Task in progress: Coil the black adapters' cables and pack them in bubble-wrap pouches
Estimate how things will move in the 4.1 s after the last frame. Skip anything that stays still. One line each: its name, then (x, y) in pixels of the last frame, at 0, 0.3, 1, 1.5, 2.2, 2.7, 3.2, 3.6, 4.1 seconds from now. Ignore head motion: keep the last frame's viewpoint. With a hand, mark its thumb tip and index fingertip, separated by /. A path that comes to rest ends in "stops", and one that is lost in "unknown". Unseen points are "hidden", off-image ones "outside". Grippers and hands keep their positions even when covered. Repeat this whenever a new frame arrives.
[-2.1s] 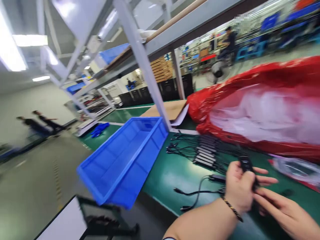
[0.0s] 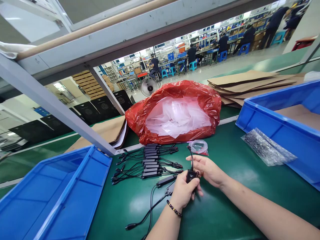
black adapter with cables: (191, 177) (184, 177) (197, 179) (177, 166) (183, 168) (196, 174) (193, 173) (181, 166) (178, 168)
bubble-wrap pouch: hidden hidden hidden hidden (197, 156) (202, 144) (197, 157) (178, 154) (172, 163)
left hand: (201, 178)/(198, 179) (191, 169)/(189, 171) (209, 190)/(206, 186) (187, 169)/(186, 170) (192, 171)/(191, 170) (206, 186)/(203, 185) (202, 182)/(196, 168) (189, 169)/(188, 167) (173, 161)/(175, 159)
right hand: (193, 162)/(191, 162) (197, 154)/(199, 156) (190, 162)/(194, 174) (176, 137)/(177, 136) (198, 151)/(194, 149) (203, 146)/(200, 146) (199, 152)/(193, 153) (187, 180)/(187, 151) (188, 178)/(182, 157)

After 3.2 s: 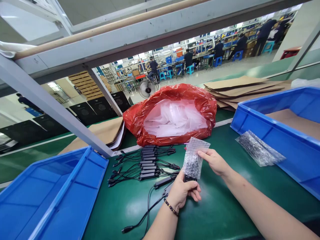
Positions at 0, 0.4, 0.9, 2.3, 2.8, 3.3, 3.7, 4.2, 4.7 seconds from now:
black adapter with cables: (190, 173) (179, 167) (175, 169) (212, 156) (250, 145) hidden hidden hidden hidden
black adapter with cables: (169, 189) (169, 189) (169, 189) (169, 189) (169, 189) (169, 189) (169, 189) (188, 175) (188, 175)
bubble-wrap pouch: (194, 158) (176, 155) (170, 163) (212, 154) (248, 144) (244, 150) stops
left hand: (198, 183)/(193, 168) (187, 169)/(186, 168) (171, 162)/(173, 160) (200, 180)/(196, 173) (202, 182)/(198, 176) outside (217, 234)/(218, 229) (190, 175)/(189, 171) (185, 168)/(191, 170)
right hand: (196, 153)/(191, 154) (184, 181)/(184, 152) (185, 178)/(179, 158) (211, 154)/(209, 141) (246, 145)/(247, 136) (197, 165)/(197, 166) (186, 175)/(187, 179) (198, 159)/(197, 158) (190, 163)/(190, 163)

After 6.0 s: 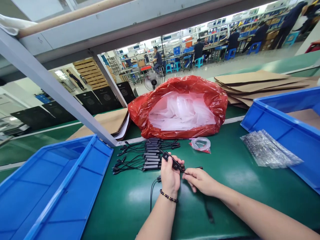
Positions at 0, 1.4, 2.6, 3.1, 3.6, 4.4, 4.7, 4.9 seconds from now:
black adapter with cables: (173, 162) (194, 174) (201, 175) (188, 164) (183, 162) (185, 163) (197, 169) (194, 166)
bubble-wrap pouch: hidden hidden hidden hidden (203, 151) (201, 144) (205, 142) (198, 149)
left hand: (171, 156)/(171, 155) (204, 174)/(200, 174) (212, 185)/(208, 185) (198, 171)/(196, 174) (194, 166)/(192, 167) (197, 168)/(196, 168) (206, 180)/(203, 180) (204, 177)/(199, 168)
right hand: (183, 177)/(183, 180) (196, 158)/(192, 158) (197, 158)/(200, 172) (186, 118)/(186, 118) (209, 139)/(213, 128) (201, 148)/(198, 148) (204, 147)/(200, 145) (202, 150)/(197, 148)

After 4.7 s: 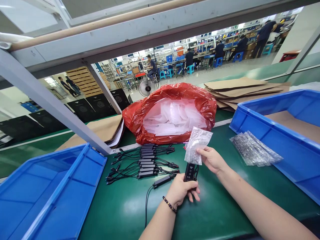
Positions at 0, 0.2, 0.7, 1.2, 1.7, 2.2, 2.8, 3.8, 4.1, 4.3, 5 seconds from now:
black adapter with cables: (190, 173) (188, 170) (179, 167) (175, 167) (179, 168) (178, 170) (177, 170) (184, 169) (186, 169) (195, 158) (243, 145)
bubble-wrap pouch: (197, 145) (190, 153) (175, 155) (168, 162) (173, 166) (174, 170) (172, 169) (181, 168) (185, 168) (196, 156) (243, 144)
left hand: (199, 183)/(197, 183) (197, 180)/(193, 171) (186, 168)/(186, 169) (170, 161)/(171, 158) (183, 168)/(180, 162) (171, 163)/(170, 161) (174, 164)/(172, 161) (188, 170)/(183, 161) (192, 172)/(184, 162) (191, 172)/(185, 162) (194, 174)/(191, 170)
right hand: (196, 150)/(193, 149) (194, 154)/(189, 152) (183, 179)/(182, 152) (183, 176)/(177, 159) (183, 172)/(178, 160) (184, 176)/(177, 163) (184, 177)/(176, 172) (185, 172)/(186, 170) unknown

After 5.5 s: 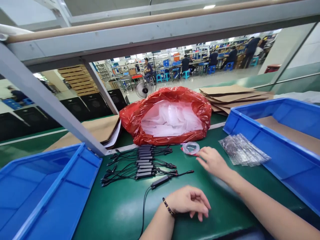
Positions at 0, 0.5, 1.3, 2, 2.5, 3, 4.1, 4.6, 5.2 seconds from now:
black adapter with cables: (161, 181) (163, 182) (184, 176) (169, 169) (181, 174) (180, 174) (185, 179) (171, 170) (187, 169)
left hand: (209, 209)/(208, 207) (185, 174)/(184, 179) (182, 164)/(191, 172) (167, 160)/(167, 158) (187, 168)/(185, 170) (187, 169)/(186, 169) (193, 174)/(189, 178) (176, 162)/(175, 165) (196, 178)/(194, 179)
right hand: (199, 157)/(198, 156) (186, 176)/(187, 179) (185, 163)/(187, 167) (172, 185)/(179, 196) (188, 163)/(185, 164) (184, 167)/(182, 167) (198, 148)/(197, 147) (181, 176)/(182, 172) (184, 148)/(181, 153)

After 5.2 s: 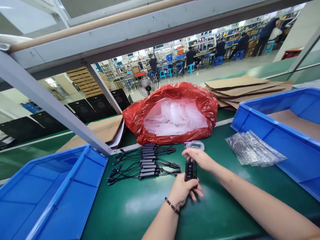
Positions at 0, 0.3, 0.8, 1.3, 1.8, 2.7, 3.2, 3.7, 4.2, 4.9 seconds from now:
black adapter with cables: (190, 170) (182, 167) (179, 168) (185, 169) (194, 176) (180, 166) (176, 168) (180, 168) (185, 167) (233, 150)
bubble-wrap pouch: hidden hidden (193, 148) (197, 145) (199, 150) (176, 153) (171, 162) (177, 164) (184, 165) (232, 148)
left hand: (199, 180)/(198, 180) (192, 174)/(191, 174) (190, 171)/(188, 168) (195, 175)/(194, 174) (204, 187)/(201, 187) (186, 168)/(187, 170) (171, 161)/(171, 158) (183, 168)/(179, 159) (195, 173)/(191, 166) (209, 186)/(202, 182)
right hand: (187, 148)/(184, 153) (193, 126)/(190, 126) (200, 137)/(203, 140) (196, 149)/(195, 150) (199, 149)/(197, 148) (182, 183)/(179, 157) (182, 181)/(178, 157) (184, 171)/(180, 160) (184, 170)/(181, 165) (230, 147)/(232, 143)

